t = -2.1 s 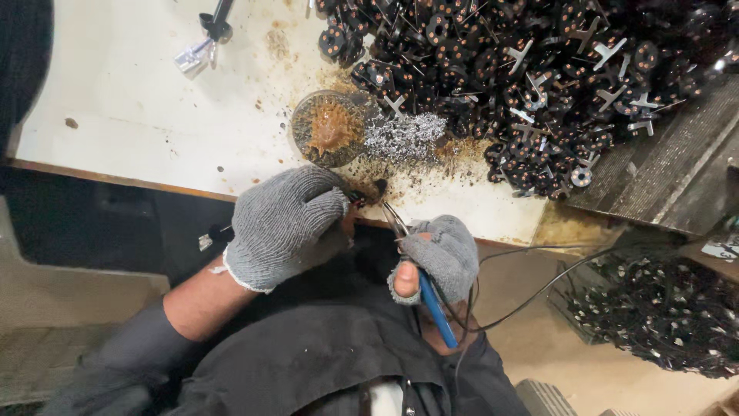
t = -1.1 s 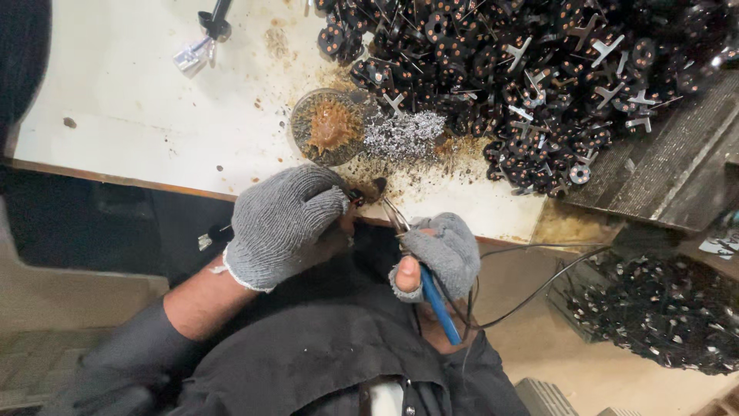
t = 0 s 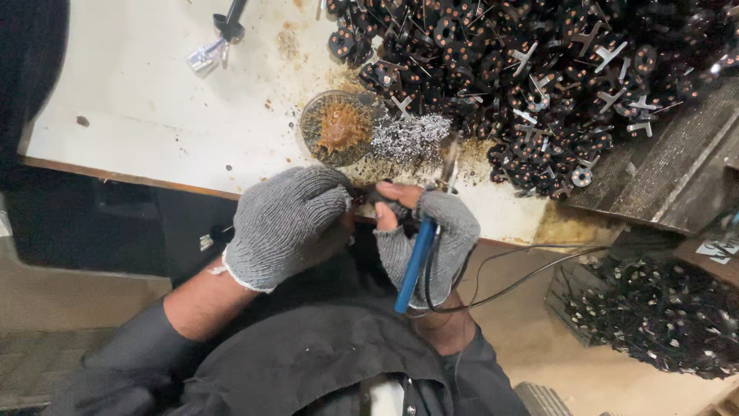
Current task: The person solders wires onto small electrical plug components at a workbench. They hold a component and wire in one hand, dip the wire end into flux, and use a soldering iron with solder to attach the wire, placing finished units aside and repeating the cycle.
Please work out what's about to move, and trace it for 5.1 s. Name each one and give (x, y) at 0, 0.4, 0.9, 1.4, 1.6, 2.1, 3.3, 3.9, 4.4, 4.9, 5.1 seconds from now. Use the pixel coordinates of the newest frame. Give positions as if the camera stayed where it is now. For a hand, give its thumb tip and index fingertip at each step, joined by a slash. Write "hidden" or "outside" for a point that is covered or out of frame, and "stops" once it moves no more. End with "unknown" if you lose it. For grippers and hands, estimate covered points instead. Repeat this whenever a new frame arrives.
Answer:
blue-handled soldering iron: (426, 231) (439, 239) (428, 236) (449, 237) (447, 242) (438, 229) (433, 230) (435, 213) (434, 221) (424, 237) (442, 236)
black cable with colored wires: (284, 220) (284, 219) (283, 219) (285, 219) (284, 218) (279, 223) (259, 239) outside hidden hidden hidden
round black plug component: (360, 196) (359, 197) (361, 201) (360, 212) (361, 211) (350, 218) (341, 216) hidden hidden hidden hidden
round black plug component: hidden hidden hidden hidden hidden hidden (388, 193) (387, 189) (386, 193) (368, 210) (375, 208)
left hand: (348, 221)/(344, 205) (349, 222)/(345, 204) (347, 219)/(342, 206) (346, 217)/(335, 210) (347, 221)/(336, 212) (336, 223)/(321, 224) (277, 251)/(281, 217) outside outside (364, 244)/(353, 214) (366, 233)/(354, 213)
right hand: (382, 206)/(424, 199) (389, 213)/(437, 209) (380, 212)/(392, 206) (393, 213)/(400, 203) (386, 225)/(395, 213) (394, 202)/(413, 190) (397, 204)/(408, 198) (398, 196)/(404, 188) (400, 198)/(404, 189) (374, 214)/(402, 202) (387, 210)/(401, 206)

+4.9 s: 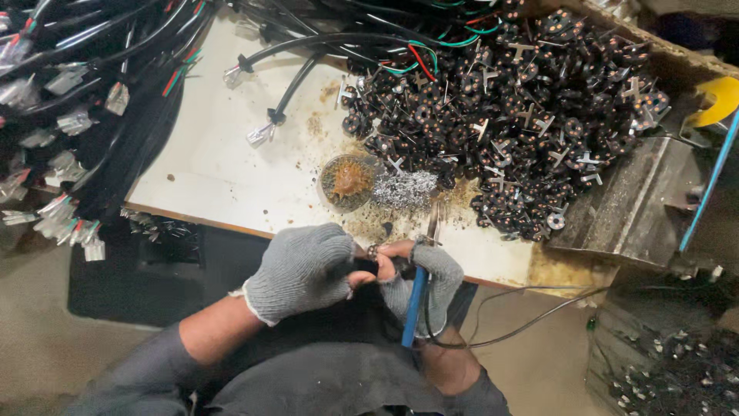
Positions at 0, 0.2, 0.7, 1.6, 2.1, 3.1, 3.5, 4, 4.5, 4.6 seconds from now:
blue-handled soldering iron: (421, 275) (439, 277) (425, 279) (428, 257) (426, 258) (424, 286) (444, 285) (444, 292) (442, 285) (440, 286)
round black plug component: (374, 252) (381, 252) (376, 259) (387, 239) stops
black cable with colored wires: hidden hidden hidden hidden (100, 148) (325, 286) (322, 283) (326, 283) (318, 290) (319, 287)
left hand: (371, 283)/(362, 257) (374, 274)/(363, 257) (362, 281)/(360, 260) (156, 166)/(127, 152) (123, 154)/(117, 157) (361, 301)/(358, 271) (354, 292)/(357, 278) (370, 293)/(356, 271) (367, 295)/(360, 283) (363, 289)/(360, 282)
right hand: (379, 256)/(402, 246) (391, 254)/(404, 252) (381, 262)/(398, 258) (394, 236)/(402, 227) (391, 241)/(397, 231) (368, 283)/(381, 274) (383, 274)/(401, 267) (383, 286)/(396, 279) (383, 282)/(393, 276) (380, 281)/(389, 278)

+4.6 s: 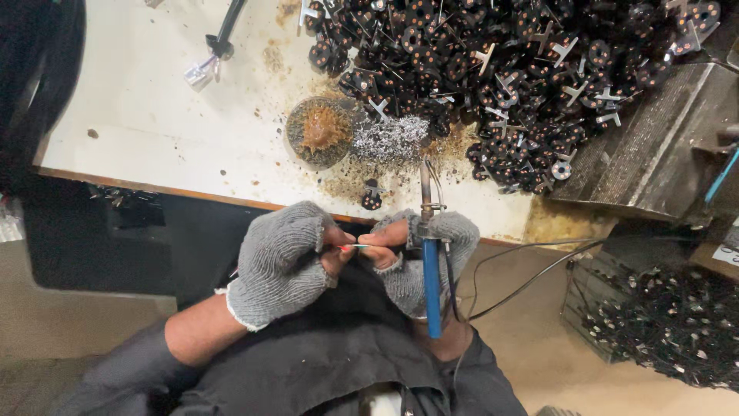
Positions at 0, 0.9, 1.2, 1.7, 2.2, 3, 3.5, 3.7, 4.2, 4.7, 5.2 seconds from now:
blue-handled soldering iron: (431, 246) (431, 243) (421, 223) (404, 231) (428, 236) (411, 270) (406, 273) (407, 271) (404, 272) (413, 268) (411, 271)
black cable with colored wires: (294, 254) (241, 225) (218, 162) (229, 166) (288, 234) (290, 233) (290, 230) stops
left hand: (345, 254)/(342, 247) (312, 212)/(293, 222) (289, 151)/(271, 151) (299, 151)/(282, 153) (339, 242)/(333, 226) (341, 235)/(328, 224) (342, 239)/(332, 220) (346, 236)/(334, 216) stops
right hand: (364, 244)/(374, 239) (375, 228)/(422, 213) (366, 212)/(392, 201) (356, 214)/(376, 194) (394, 243)/(398, 213) (384, 264)/(387, 248) (385, 258)/(386, 238) (383, 257)/(385, 237) (382, 261)/(383, 243) (393, 258)/(392, 240) (391, 258)/(387, 243)

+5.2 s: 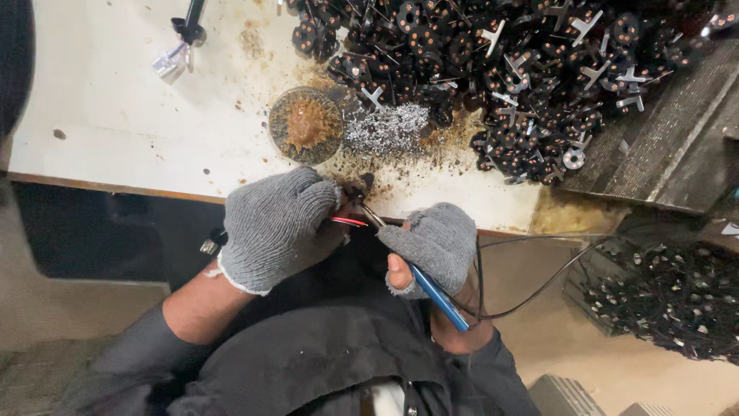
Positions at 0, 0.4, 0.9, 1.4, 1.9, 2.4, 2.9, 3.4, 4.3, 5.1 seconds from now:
blue-handled soldering iron: (410, 267) (410, 263) (418, 256) (421, 263) (408, 253) (417, 252) (418, 218) (437, 230) (439, 223) (424, 225)
left hand: (343, 229)/(332, 208) (345, 224)/(329, 210) (344, 225)/(331, 211) (342, 227)/(331, 209) (343, 227)/(332, 207) (344, 229)/(330, 211) (343, 227)/(334, 213) (343, 228)/(333, 212) (343, 234)/(337, 219) (345, 244)/(329, 232)
right hand: (389, 253)/(385, 237) (391, 254)/(391, 233) (391, 250)/(399, 231) (392, 256)/(402, 238) (379, 245)/(385, 226) (382, 244)/(399, 225) (370, 210)/(408, 194) (380, 222)/(417, 197) (372, 241)/(423, 195) (368, 236)/(409, 205)

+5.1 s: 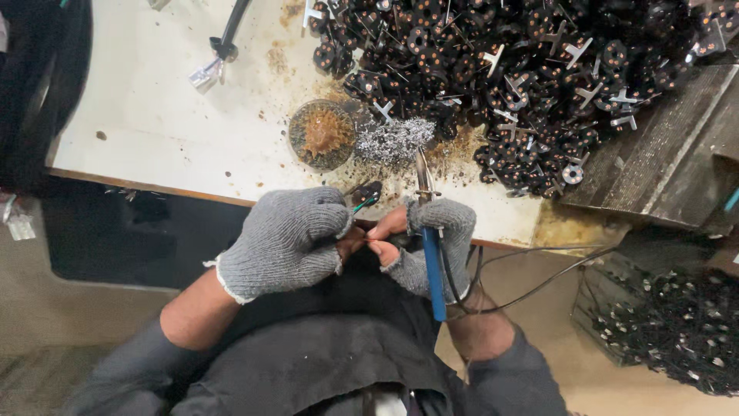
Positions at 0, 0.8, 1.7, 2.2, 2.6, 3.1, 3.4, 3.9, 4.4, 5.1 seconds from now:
blue-handled soldering iron: (430, 235) (438, 221) (433, 222) (433, 240) (435, 248) (399, 231) (397, 231) (398, 231) (406, 269) (400, 274)
round black plug component: (366, 196) (259, 80) (275, 81) (343, 215) (401, 233) (354, 201) stops
black cable with colored wires: (294, 239) (209, 154) (229, 151) (261, 248) (304, 254) (284, 226) stops
left hand: (354, 250)/(339, 238) (274, 145)/(259, 148) (290, 138)/(273, 140) (320, 274)/(306, 263) (356, 277)/(342, 260) (337, 223)/(329, 212) (341, 211)/(329, 211) (344, 225)/(330, 216) (347, 215)/(329, 212) (349, 217)/(336, 212)
right hand: (375, 243)/(416, 214) (387, 202)/(412, 198) (385, 202)/(423, 195) (374, 232)/(405, 213) (373, 236)/(400, 217) (354, 217)/(368, 199) (358, 218)/(367, 200) (355, 216)/(363, 195) (381, 260)/(386, 237) (373, 260)/(375, 246)

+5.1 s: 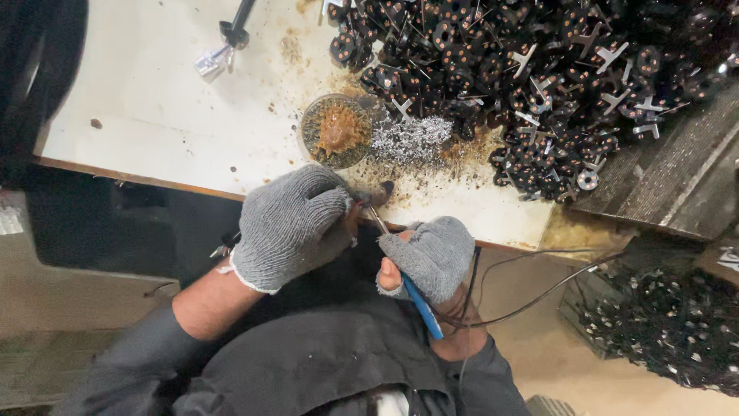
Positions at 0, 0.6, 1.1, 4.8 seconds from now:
black cable with colored wires: (291, 223) (292, 222) (292, 221) (275, 190)
left hand: (356, 215)/(344, 210) (353, 220)/(345, 210) (357, 216)/(347, 209) (376, 195)/(372, 169)

